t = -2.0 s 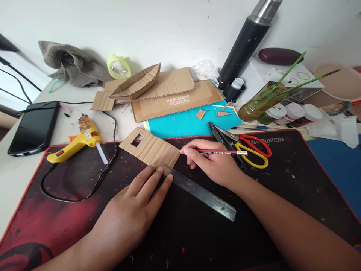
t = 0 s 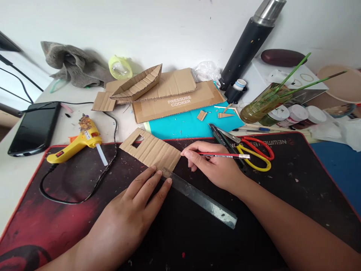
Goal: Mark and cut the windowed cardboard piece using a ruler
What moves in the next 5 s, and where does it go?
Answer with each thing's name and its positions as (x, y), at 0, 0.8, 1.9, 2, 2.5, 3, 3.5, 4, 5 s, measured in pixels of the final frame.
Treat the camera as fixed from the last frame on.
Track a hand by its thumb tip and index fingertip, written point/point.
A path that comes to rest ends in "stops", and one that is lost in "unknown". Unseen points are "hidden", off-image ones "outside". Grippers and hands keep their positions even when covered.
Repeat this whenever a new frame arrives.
red pencil: (215, 155) (215, 155) (215, 155) (215, 155) (216, 153) (216, 154) (215, 157) (207, 157) (204, 157)

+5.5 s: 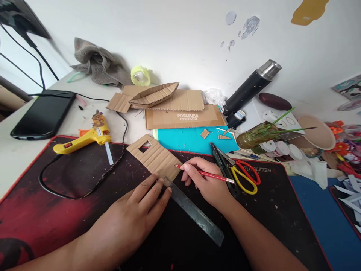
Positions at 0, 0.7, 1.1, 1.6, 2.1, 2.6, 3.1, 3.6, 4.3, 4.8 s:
red pencil: (205, 173) (205, 173) (208, 174) (202, 180) (198, 183) (198, 183) (198, 182) (207, 178) (211, 175) (212, 175)
left hand: (149, 207)/(170, 190) (147, 206)/(169, 191) (147, 207)/(169, 191) (148, 207)/(169, 191) (147, 206)/(168, 191) (149, 206)/(169, 190) (149, 208)/(169, 191) (147, 206)/(168, 191) (150, 202)/(169, 189) (161, 195)/(168, 186)
right hand: (183, 164)/(181, 172) (184, 165)/(182, 172) (186, 163)/(184, 170) (178, 173)/(176, 181) (175, 177)/(173, 185) (175, 177)/(174, 185) (175, 177)/(174, 184) (185, 166)/(181, 173) (190, 164)/(184, 168) (194, 162)/(183, 169)

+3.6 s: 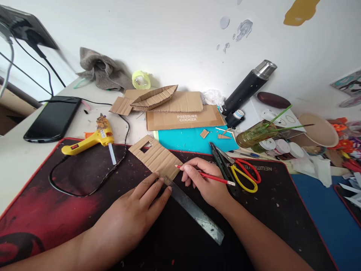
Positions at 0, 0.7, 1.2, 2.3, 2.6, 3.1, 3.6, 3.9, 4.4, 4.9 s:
red pencil: (205, 175) (209, 173) (210, 173) (211, 174) (213, 175) (211, 171) (206, 167) (206, 170) (210, 173) (223, 165)
metal ruler: (190, 207) (190, 207) (190, 211) (187, 205) (185, 205) (184, 206) (173, 197) (173, 199) (170, 187) (176, 168)
cardboard piece with window cutout: (156, 158) (156, 158) (156, 158) (156, 158) (156, 158) (156, 158) (157, 160) (160, 163) (163, 166) (162, 167)
left hand: (149, 204)/(169, 190) (151, 200)/(170, 187) (161, 193)/(169, 184) (164, 196)/(162, 189) (159, 198)/(156, 196) (157, 200)/(157, 203) (147, 182)/(149, 188) (146, 183)/(148, 189) (145, 183)/(142, 190) (156, 183)/(150, 157)
right hand: (184, 165)/(180, 172) (189, 162)/(184, 167) (192, 161)/(183, 168) (193, 161)/(184, 168) (197, 164)/(185, 177) (192, 159)/(186, 167) (191, 156)/(185, 153) (190, 161)/(183, 159) (195, 162)/(184, 163) (202, 154)/(198, 157)

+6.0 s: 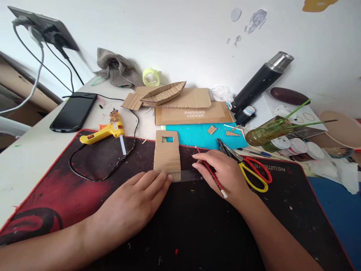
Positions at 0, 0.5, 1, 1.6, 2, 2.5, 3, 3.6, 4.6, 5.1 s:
red pencil: (210, 172) (200, 178) (199, 179) (198, 181) (198, 181) stops
left hand: (154, 191)/(171, 180) (160, 199)/(169, 185) (164, 208)/(172, 189) (164, 210)/(172, 190) (163, 211)/(171, 189) (165, 210)/(171, 188) stops
right hand: (195, 162)/(192, 159) (188, 176)/(183, 167) (186, 179)/(182, 167) (187, 180)/(182, 168) (188, 177)/(183, 170) stops

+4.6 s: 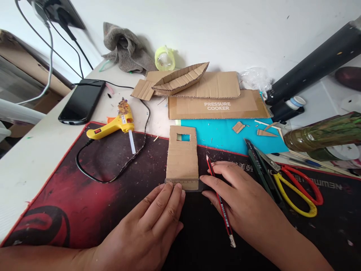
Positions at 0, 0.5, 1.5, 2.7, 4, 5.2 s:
red pencil: (220, 199) (219, 198) (237, 196) (239, 198) stops
metal ruler: (199, 185) (200, 185) (219, 186) stops
left hand: (179, 227)/(185, 202) (180, 227)/(187, 201) (203, 229)/(208, 200) (203, 226)/(211, 198) (202, 223)/(209, 194) (201, 223)/(210, 195)
right hand: (209, 186)/(201, 179) (209, 185)/(201, 180) (228, 187)/(223, 185) (228, 186)/(224, 184) (228, 183)/(225, 183) (229, 182)/(225, 183)

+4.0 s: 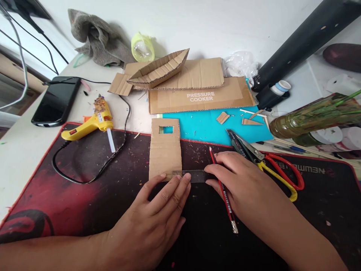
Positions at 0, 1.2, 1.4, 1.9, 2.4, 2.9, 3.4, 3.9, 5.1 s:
red pencil: (222, 188) (222, 189) (222, 189) (221, 190) (251, 186) (242, 173) (242, 173) (242, 173) (218, 186)
metal ruler: (201, 176) (202, 176) (202, 176) (201, 176) (201, 176) (201, 176) (200, 176) (200, 176) (190, 177)
right hand: (210, 175)/(207, 175) (210, 174)/(208, 176) (211, 173)/(206, 174) (210, 173)/(204, 172) (214, 166)/(203, 171) (213, 156)/(201, 165) (212, 156)/(200, 164) (213, 157)/(202, 164) (194, 169)/(185, 179)

